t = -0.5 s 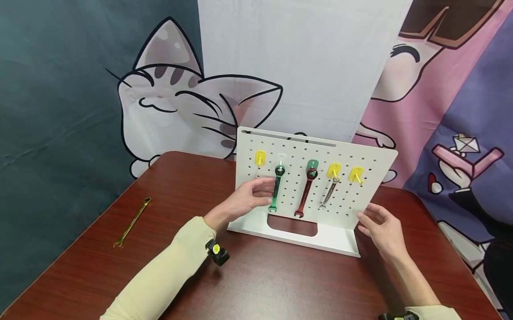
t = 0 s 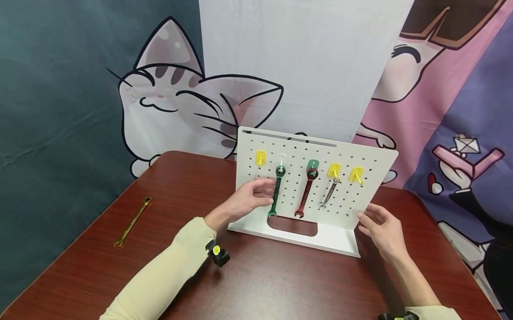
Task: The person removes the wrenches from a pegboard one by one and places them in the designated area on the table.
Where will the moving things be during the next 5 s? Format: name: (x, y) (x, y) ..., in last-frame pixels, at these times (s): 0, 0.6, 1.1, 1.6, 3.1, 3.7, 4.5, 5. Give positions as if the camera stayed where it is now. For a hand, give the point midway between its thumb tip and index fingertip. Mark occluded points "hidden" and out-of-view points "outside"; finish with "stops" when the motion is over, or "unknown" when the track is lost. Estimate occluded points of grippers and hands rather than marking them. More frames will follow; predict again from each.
green combination wrench: (277, 190) (275, 195) (274, 198) (274, 199) (276, 198) (273, 200) (265, 203) (260, 205)
left hand: (275, 193) (276, 195) (277, 196) (278, 197) (279, 196) (277, 196) (266, 201) (261, 202)

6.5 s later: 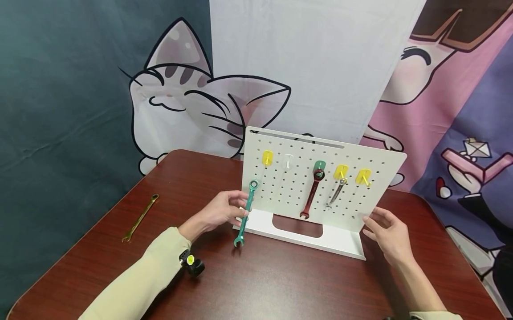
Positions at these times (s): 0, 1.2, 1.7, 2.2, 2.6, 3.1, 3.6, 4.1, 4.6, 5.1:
green combination wrench: (246, 213) (240, 218) (237, 218) (232, 219) (228, 220) (222, 219) (214, 221) (208, 221) (204, 221) (198, 221)
left hand: (249, 207) (242, 213) (240, 214) (236, 214) (231, 215) (226, 214) (217, 214) (212, 214) (208, 214) (202, 214)

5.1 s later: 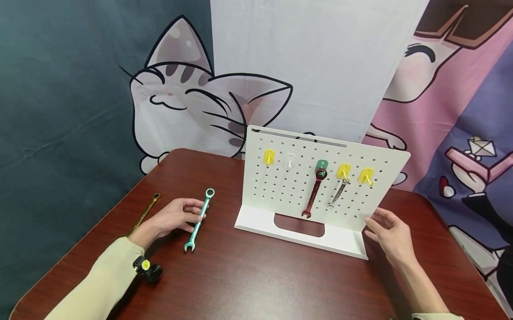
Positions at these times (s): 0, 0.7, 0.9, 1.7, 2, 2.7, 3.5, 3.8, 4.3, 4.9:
green combination wrench: (200, 220) (193, 219) (192, 218) (186, 217) (184, 217) (180, 218) (173, 216) (170, 217) (165, 216) (159, 218)
left hand: (204, 213) (197, 211) (195, 211) (188, 209) (186, 210) (183, 210) (175, 209) (172, 209) (166, 210) (160, 212)

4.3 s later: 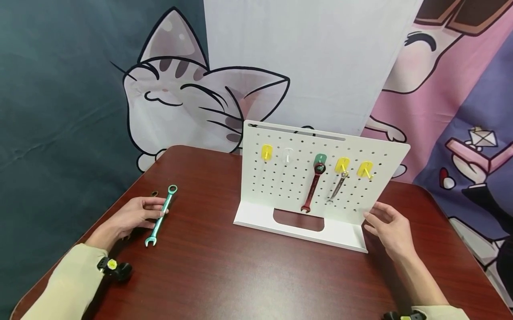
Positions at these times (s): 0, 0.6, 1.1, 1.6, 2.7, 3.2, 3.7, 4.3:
left hand: (164, 208) (158, 210) (158, 210) (157, 211) (155, 207) (166, 197) (186, 194) (203, 192)

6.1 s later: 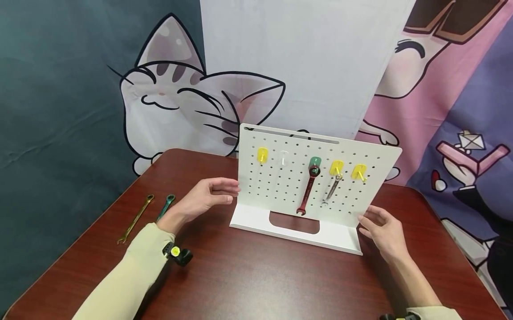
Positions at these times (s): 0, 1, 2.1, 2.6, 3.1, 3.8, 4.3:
left hand: (235, 193) (249, 194) (271, 193) (284, 195) (291, 196) (299, 194) (304, 193)
right hand: (363, 214) (363, 214) (362, 213) (364, 210) (368, 204) stops

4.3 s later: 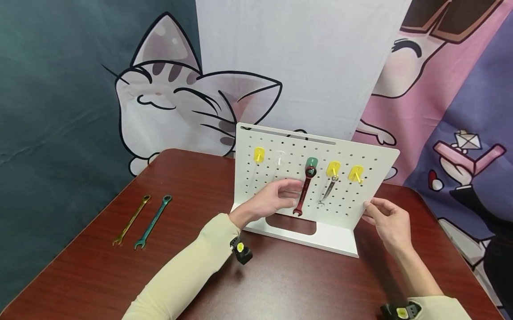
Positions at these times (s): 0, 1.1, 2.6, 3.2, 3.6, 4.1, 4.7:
red combination wrench: (304, 192) (302, 199) (304, 203) (284, 210) (276, 211) (269, 212) (258, 212)
left hand: (301, 193) (304, 196) (309, 197) (290, 203) (281, 204) (274, 204) (262, 203)

